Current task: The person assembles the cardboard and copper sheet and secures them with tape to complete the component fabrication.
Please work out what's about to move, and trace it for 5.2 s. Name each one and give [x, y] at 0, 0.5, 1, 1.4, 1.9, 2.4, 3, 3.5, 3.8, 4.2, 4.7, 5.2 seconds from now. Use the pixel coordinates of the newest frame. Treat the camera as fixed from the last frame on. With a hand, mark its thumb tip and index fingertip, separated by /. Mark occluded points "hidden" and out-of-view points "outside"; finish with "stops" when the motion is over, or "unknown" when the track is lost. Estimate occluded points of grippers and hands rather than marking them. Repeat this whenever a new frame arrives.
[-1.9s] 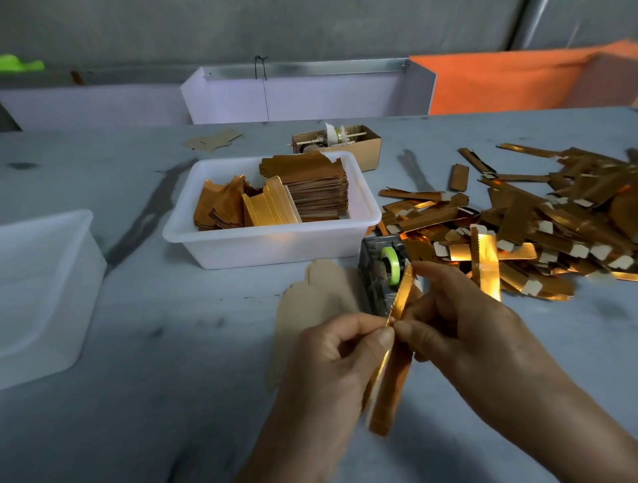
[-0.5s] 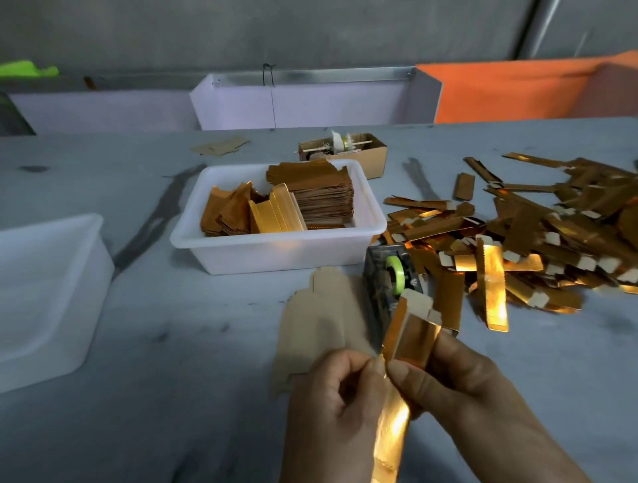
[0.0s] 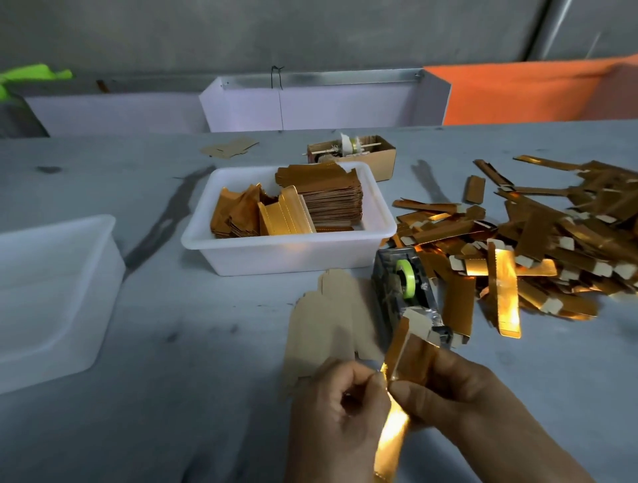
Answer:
gold foil cardboard sleeve: [401, 390] [361, 366] [391, 386] [539, 259] stops
gold foil cardboard sleeve: [319, 337] [319, 337] [319, 337] [323, 337] [332, 333] [355, 340] [362, 340] [355, 349] [382, 387] [384, 371] [397, 388] [407, 400]
left hand: [382, 376]/[382, 388] [340, 338]/[358, 348] [372, 372]/[378, 385] [352, 391]/[324, 370] [340, 360]/[335, 363] [358, 355]/[348, 330] [367, 355]/[366, 335] [369, 348]/[379, 349] [388, 374]/[384, 357] [373, 367]/[375, 346] [405, 397]/[383, 398] [394, 399]/[393, 417]
right hand: [386, 388]/[380, 371] [451, 326]/[432, 331] [384, 401]/[380, 396] [516, 312]/[504, 289] [333, 364]/[324, 359] [376, 369]/[356, 359] [367, 379]/[383, 338] [353, 387]/[364, 322] [387, 368]/[366, 362] [380, 354]/[370, 343] [380, 368]/[365, 360] [395, 373]/[382, 382]

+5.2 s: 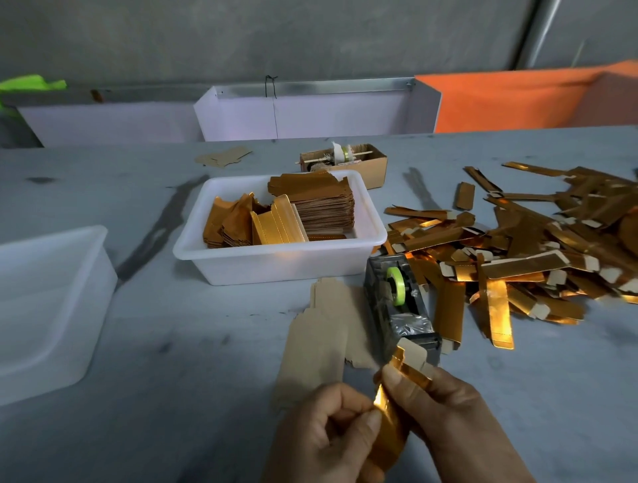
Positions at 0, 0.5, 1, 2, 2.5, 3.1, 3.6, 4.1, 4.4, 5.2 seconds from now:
gold foil cardboard sleeve: [393, 408] [403, 407] [409, 398] [411, 380] [389, 356] [396, 362] [409, 352] [396, 321] [407, 310] [398, 332]
left hand: [384, 407]/[382, 426] [400, 390]/[411, 385] [391, 376]/[406, 370] [403, 362]/[409, 363] [384, 343]/[387, 343] [393, 345]/[405, 346] [399, 338]/[414, 349] [383, 316]/[398, 323] [391, 309]/[399, 312] [386, 332]/[378, 318]
right hand: [383, 381]/[371, 390] [411, 323]/[404, 334] [419, 312]/[417, 323] [461, 336]/[457, 346] [426, 367]/[391, 359] [403, 342]/[405, 271] [400, 332]/[404, 280] [387, 310]/[410, 270] [414, 315]/[421, 294] [402, 328]/[390, 324]

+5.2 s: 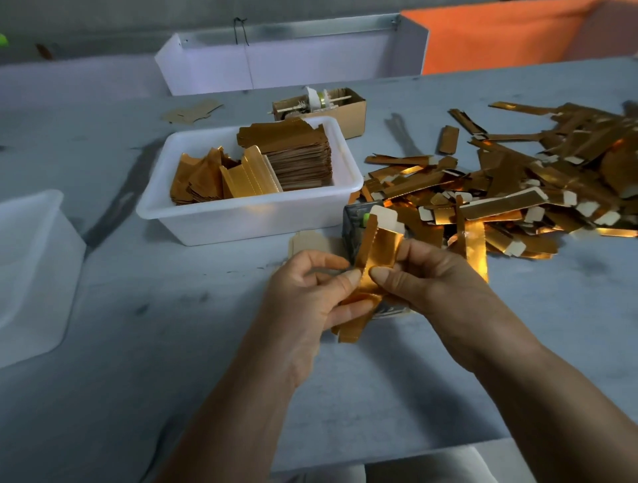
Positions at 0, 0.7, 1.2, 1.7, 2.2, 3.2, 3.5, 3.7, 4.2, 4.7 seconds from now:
gold foil cardboard sleeve: [370, 274] [425, 189] stops
gold foil cardboard sleeve: hidden [300, 312] [293, 313] [297, 300] [283, 293] [311, 301] [316, 300] [325, 301] [320, 303] [315, 308]
left hand: [357, 273]/[350, 262] [290, 277]/[270, 266] [302, 300]/[263, 272] [302, 291]/[285, 280] [272, 265]/[292, 266] [338, 290]/[320, 277] [344, 283]/[329, 277] [333, 295]/[338, 285] [341, 298]/[331, 286] [333, 295]/[343, 300]
right hand: [373, 269]/[362, 265] [477, 188]/[468, 185] [418, 257]/[408, 236] [337, 319]/[342, 292] [336, 302]/[331, 296] [339, 306]/[353, 304] [346, 297]/[361, 295] [355, 293]/[365, 297] [357, 310]/[361, 301] [337, 319]/[329, 301]

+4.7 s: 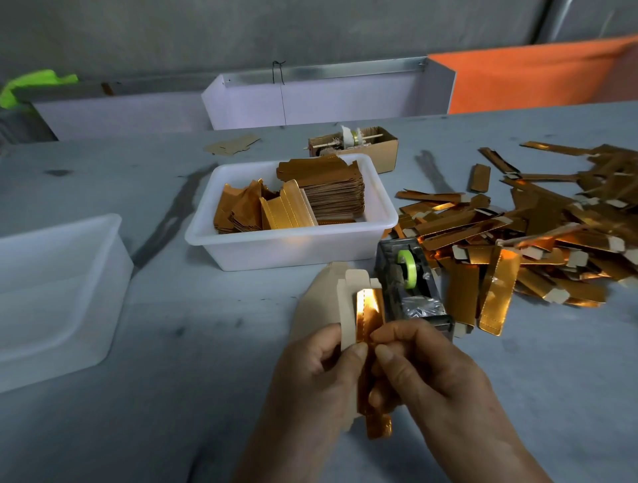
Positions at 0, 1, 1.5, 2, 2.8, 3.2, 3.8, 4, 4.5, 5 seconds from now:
gold foil cardboard sleeve: [365, 349] [396, 345] [393, 373] [380, 356] [426, 380] [419, 386] [428, 384] [428, 361] [402, 374] [412, 372]
left hand: [374, 334]/[383, 339] [382, 334]/[385, 353] [377, 383]/[373, 375] [362, 360]/[368, 369] [415, 365]/[419, 377] [406, 370]/[407, 382] [394, 391]/[411, 392] [412, 348]/[419, 358] [406, 340]/[412, 332] [407, 339]/[421, 346]
right hand: [382, 360]/[371, 340] [379, 351]/[376, 347] [392, 357]/[377, 335] [470, 304]/[441, 312] [425, 304]/[419, 313] [435, 314]/[435, 334] [435, 332]/[439, 345] [489, 312]/[484, 327] [424, 350]/[401, 349] [408, 339]/[434, 314]

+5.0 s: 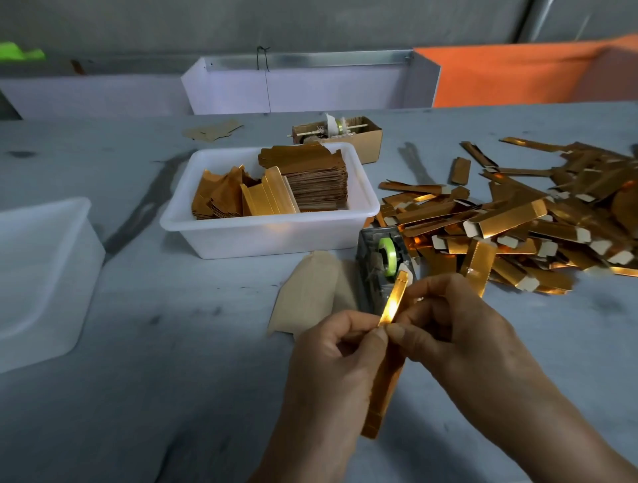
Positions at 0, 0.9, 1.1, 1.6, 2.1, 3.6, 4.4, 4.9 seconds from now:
gold foil cardboard sleeve: [388, 354] [374, 294] [392, 327] [392, 372] [383, 371] [449, 256] stops
gold foil cardboard sleeve: [304, 296] [304, 296] [304, 296] [304, 296] [304, 296] [349, 340] [360, 383] [356, 393]
left hand: [385, 323]/[398, 329] [364, 296]/[362, 311] [376, 320]/[383, 329] [376, 356]/[366, 339] [369, 356]/[370, 367] [327, 346]/[292, 317] [360, 363]/[356, 357] [367, 370]/[378, 374]
right hand: [385, 323]/[411, 297] [393, 340]/[429, 320] [413, 345]/[401, 330] [377, 343]/[367, 338] [377, 372]/[371, 363] [365, 349]/[353, 349] [374, 383]/[381, 380] [355, 383]/[358, 334]

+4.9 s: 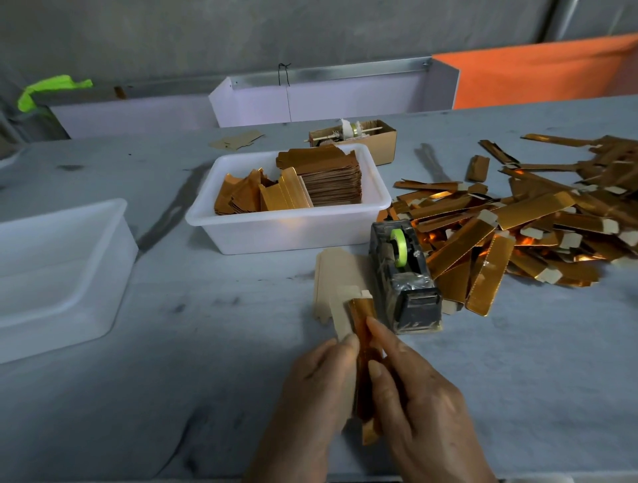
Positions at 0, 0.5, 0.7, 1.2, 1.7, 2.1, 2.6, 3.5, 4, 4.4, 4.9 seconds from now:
gold foil cardboard sleeve: [358, 361] [378, 391] [373, 388] [377, 373] [389, 358] [396, 390] [365, 329] [392, 306] [412, 307] [415, 311] [415, 345]
left hand: [372, 345]/[385, 355] [385, 371]/[397, 337] [370, 347]/[380, 323] [368, 361]/[367, 331] [391, 348]/[397, 371] [400, 387]/[396, 391] [359, 315]/[366, 327] [385, 291]/[396, 297] [405, 288]/[411, 292] [405, 293]/[413, 300] [411, 328]/[418, 332]
right hand: [361, 360]/[364, 312] [375, 349]/[367, 340] [370, 349]/[365, 341] [372, 343]/[364, 333] [371, 339]/[360, 337] [400, 320]/[395, 352] [426, 271]/[419, 276] [421, 295]/[418, 310] [416, 302]/[418, 309] [457, 289]/[449, 298] [425, 327]/[405, 330]

